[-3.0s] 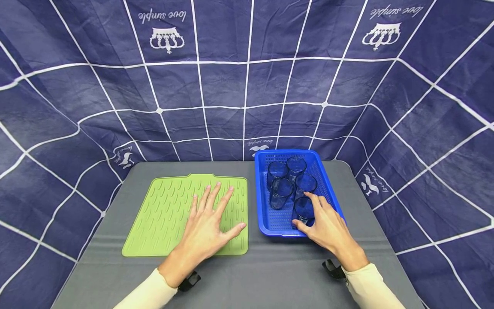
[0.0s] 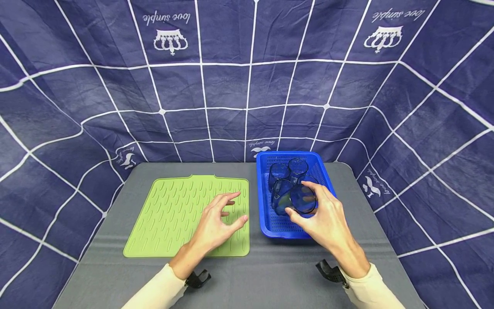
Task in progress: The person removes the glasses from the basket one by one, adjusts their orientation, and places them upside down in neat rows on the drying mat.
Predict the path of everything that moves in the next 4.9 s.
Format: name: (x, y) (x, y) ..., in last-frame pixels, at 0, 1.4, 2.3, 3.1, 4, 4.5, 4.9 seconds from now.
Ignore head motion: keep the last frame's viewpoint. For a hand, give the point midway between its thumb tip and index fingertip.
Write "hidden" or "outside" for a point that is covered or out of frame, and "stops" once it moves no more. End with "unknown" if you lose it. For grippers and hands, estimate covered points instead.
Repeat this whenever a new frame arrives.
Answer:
dark blue translucent drinking glass: (295, 201) (272, 203) (259, 206) (249, 208) (242, 206) (236, 205) (231, 204)
left hand: (242, 207) (253, 210) (253, 212) (244, 212) (235, 211) (227, 207) (220, 204)
right hand: (295, 197) (272, 199) (261, 203) (256, 203) (254, 204) (250, 206) (248, 205)

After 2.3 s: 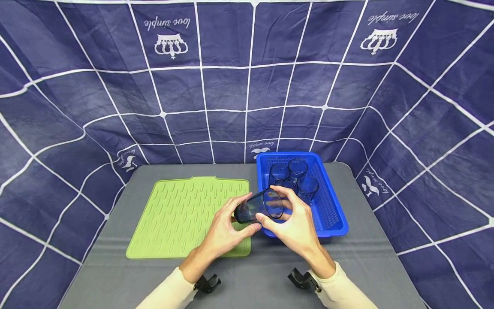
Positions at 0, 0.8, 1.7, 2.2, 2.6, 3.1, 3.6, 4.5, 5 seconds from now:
dark blue translucent drinking glass: (259, 206) (250, 208) (242, 207) (237, 206) (232, 204) (225, 202) (216, 199) (193, 192) (181, 189)
left hand: (254, 212) (245, 212) (236, 211) (228, 207) (221, 205) (214, 202) (203, 197) (179, 188) (167, 184)
right hand: (261, 203) (257, 203) (255, 204) (250, 206) (249, 205) (250, 206) (254, 205) (262, 201) (266, 198)

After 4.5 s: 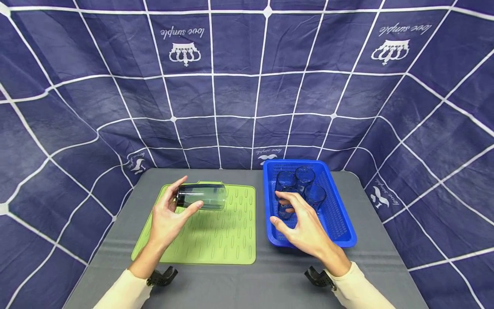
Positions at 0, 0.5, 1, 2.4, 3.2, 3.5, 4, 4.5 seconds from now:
dark blue translucent drinking glass: (201, 196) (190, 192) (183, 189) (168, 186) stops
left hand: (188, 192) (176, 187) (170, 183) (158, 180) (159, 184) stops
right hand: (270, 208) (273, 205) (279, 202) (299, 198) (311, 198) (315, 198) stops

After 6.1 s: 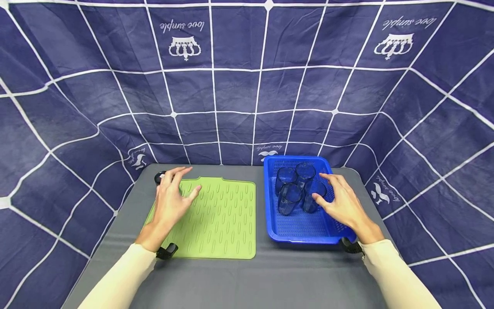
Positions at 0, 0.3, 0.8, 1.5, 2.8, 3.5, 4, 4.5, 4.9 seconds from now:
left hand: (189, 179) (202, 183) (214, 187) (230, 191) (251, 202) (257, 205) (260, 205) (264, 205) (266, 205)

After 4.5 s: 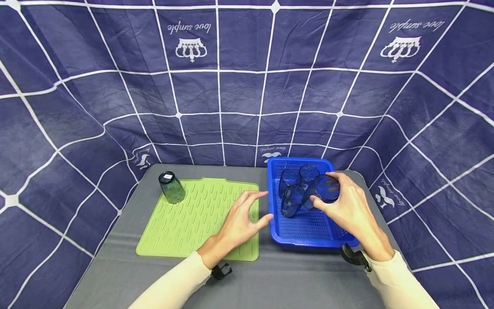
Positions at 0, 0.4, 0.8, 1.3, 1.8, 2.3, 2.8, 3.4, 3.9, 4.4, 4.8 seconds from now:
dark blue translucent drinking glass: (320, 191) (315, 192) (305, 194) (294, 198) (283, 199) (275, 201) (270, 201) (267, 201) (267, 201) (264, 201) (261, 200)
left hand: (268, 207) (270, 207) (269, 206) (267, 206) (266, 205) (267, 205) (266, 205) (263, 204) (262, 205) (259, 205) (256, 204)
right hand: (320, 186) (315, 188) (307, 188) (300, 191) (291, 195) (285, 196) (282, 197) (280, 198) stops

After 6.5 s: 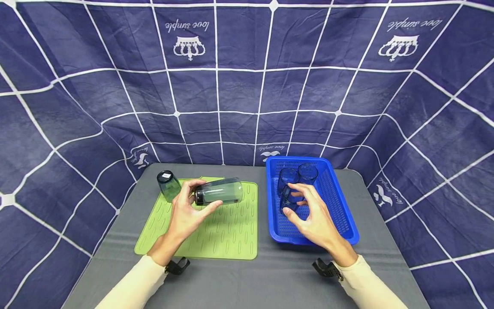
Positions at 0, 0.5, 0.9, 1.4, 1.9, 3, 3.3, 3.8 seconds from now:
dark blue translucent drinking glass: (218, 191) (207, 190) (199, 185) (194, 184) (195, 183) (196, 186) (198, 186) (200, 187)
left hand: (207, 194) (199, 186) (191, 179) (189, 176) (189, 174) (191, 178) (194, 178) (197, 178)
right hand: (285, 200) (289, 199) (294, 196) (297, 193) (301, 191) (305, 189) stops

